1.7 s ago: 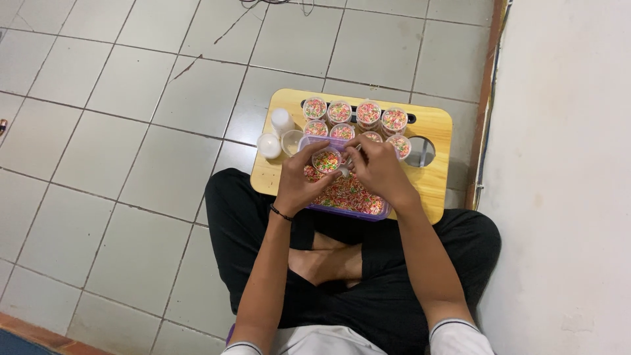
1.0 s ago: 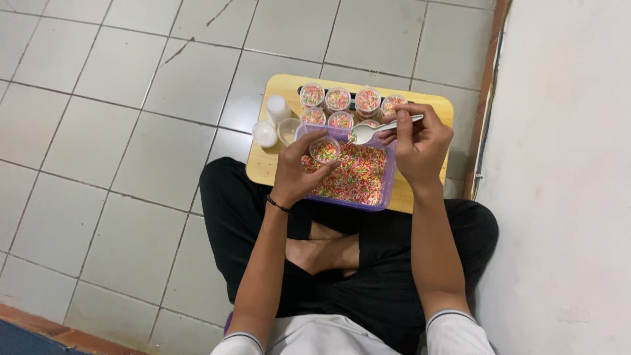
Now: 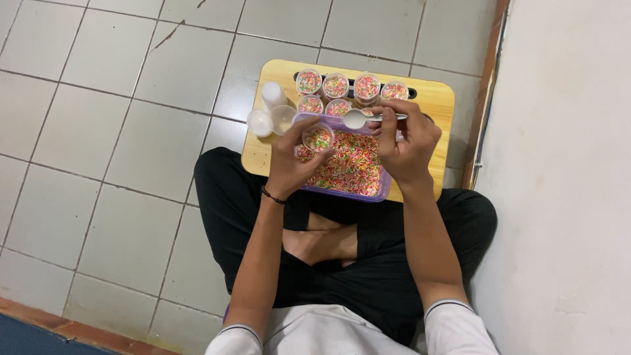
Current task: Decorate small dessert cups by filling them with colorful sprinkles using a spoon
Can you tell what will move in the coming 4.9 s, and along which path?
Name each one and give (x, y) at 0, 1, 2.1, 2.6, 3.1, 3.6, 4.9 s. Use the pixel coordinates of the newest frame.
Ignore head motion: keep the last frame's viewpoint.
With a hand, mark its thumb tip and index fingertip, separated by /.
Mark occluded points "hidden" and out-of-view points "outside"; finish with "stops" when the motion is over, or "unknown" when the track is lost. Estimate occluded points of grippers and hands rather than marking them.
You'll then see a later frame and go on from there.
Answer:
white plastic spoon: (372, 118) (366, 126) (379, 115) (363, 120) (365, 122) (348, 141) (345, 141)
left hand: (334, 152)/(323, 117) (338, 156)/(330, 121) (336, 152)/(320, 133) (337, 157)/(322, 114) (337, 156)/(325, 113) (337, 152)/(326, 115) (336, 155)/(329, 120)
right hand: (386, 107)/(379, 106) (390, 113)/(384, 111) (397, 100)/(391, 101) (380, 119)/(376, 116) (370, 110)/(367, 110) (346, 127)/(343, 128) (345, 125)/(343, 128)

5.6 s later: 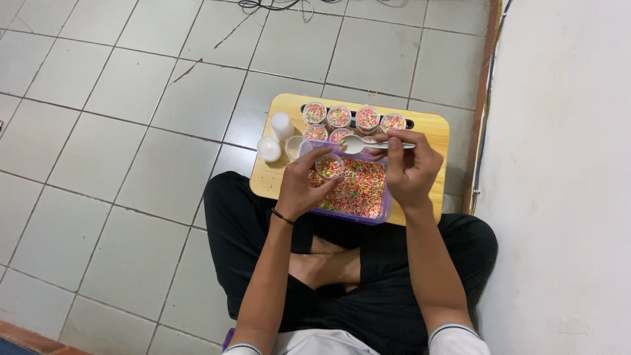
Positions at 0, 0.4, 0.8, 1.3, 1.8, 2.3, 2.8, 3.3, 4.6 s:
white plastic spoon: (373, 145) (373, 145) (362, 153) (361, 159) (359, 160) (360, 162) (351, 164) (370, 147) (383, 142)
right hand: (391, 138)/(386, 136) (384, 139)/(378, 138) (367, 142)/(364, 143) (363, 144)/(359, 146) (362, 145)/(357, 147) (360, 146)/(356, 149) (349, 153)/(347, 156) (384, 132)/(377, 134) (408, 133)/(401, 131)

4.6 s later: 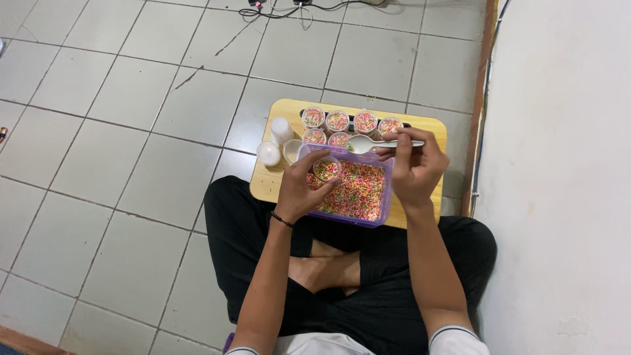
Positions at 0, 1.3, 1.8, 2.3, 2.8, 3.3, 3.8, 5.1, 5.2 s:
white plastic spoon: (381, 144) (357, 157) (363, 152) (352, 166) (367, 151) (370, 149) (346, 177) stops
right hand: (404, 135)/(398, 133) (360, 145)/(357, 147) (383, 141)/(379, 141) (353, 154)/(350, 154) (379, 137)/(373, 137) (385, 142)/(379, 141) (341, 165)/(338, 166) (345, 156)/(343, 158) (345, 159)/(342, 161)

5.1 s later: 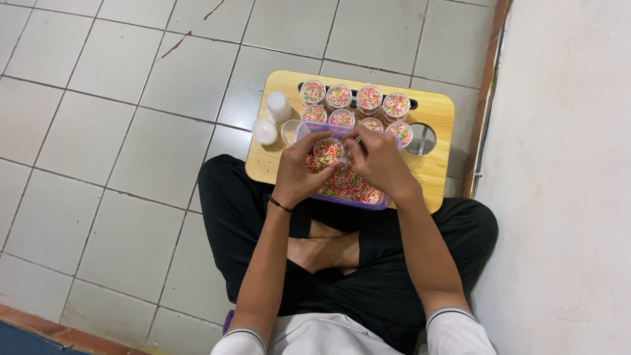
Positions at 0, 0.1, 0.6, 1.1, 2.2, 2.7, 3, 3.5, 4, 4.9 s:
white plastic spoon: (348, 155) (349, 155) (380, 124) (380, 127) (383, 124) (378, 127) (363, 146) (365, 138) (376, 127) (378, 128)
right hand: (347, 136)/(346, 139) (347, 139)/(344, 141) (403, 115)/(395, 114) (398, 118)/(390, 118) (407, 114)/(399, 112) (393, 120)/(386, 119) (363, 131)/(360, 132) (373, 123)/(365, 124) (392, 122)/(386, 120) (398, 114)/(391, 114)

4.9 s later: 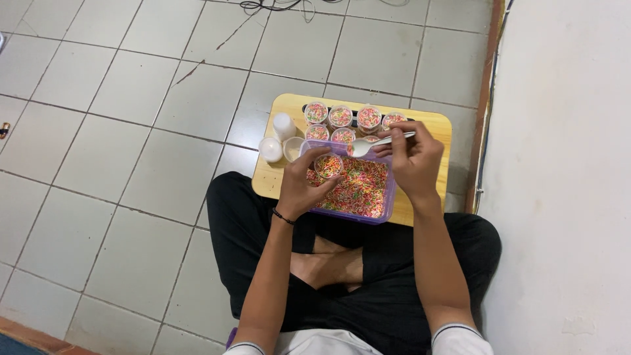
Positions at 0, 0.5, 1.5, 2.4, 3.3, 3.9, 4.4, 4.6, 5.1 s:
white plastic spoon: (377, 143) (374, 143) (365, 156) (373, 144) (379, 139) (359, 162) (369, 153) (380, 143) (377, 145)
right hand: (395, 130)/(389, 130) (389, 133)/(383, 133) (371, 142)/(365, 141) (388, 138)/(382, 135) (403, 132)/(397, 129) (362, 147)/(359, 147) (376, 139)/(370, 139) (398, 131)/(393, 129) (389, 136)/(383, 135)

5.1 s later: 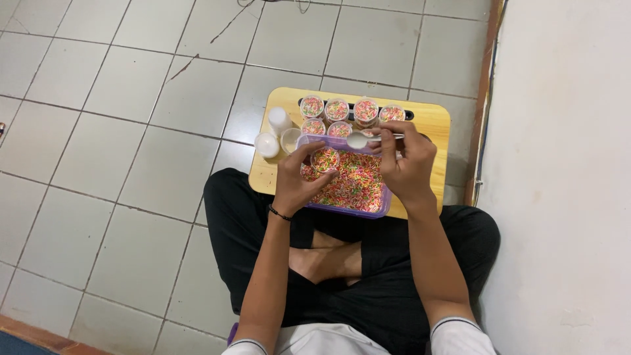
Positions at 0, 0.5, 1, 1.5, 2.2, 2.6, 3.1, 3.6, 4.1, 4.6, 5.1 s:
white plastic spoon: (373, 139) (352, 165) (372, 136) (368, 143) (363, 147) (372, 140) (368, 144) (350, 160) (376, 138) (362, 141) (352, 153)
right hand: (384, 129)/(379, 128) (351, 150)/(347, 149) (394, 127)/(387, 125) (377, 133)/(371, 134) (374, 133)/(367, 133) (394, 135)/(387, 131) (374, 136)/(368, 135) (351, 147)/(347, 148) (400, 127)/(393, 126) (379, 139)/(372, 139) (356, 146)/(350, 146)

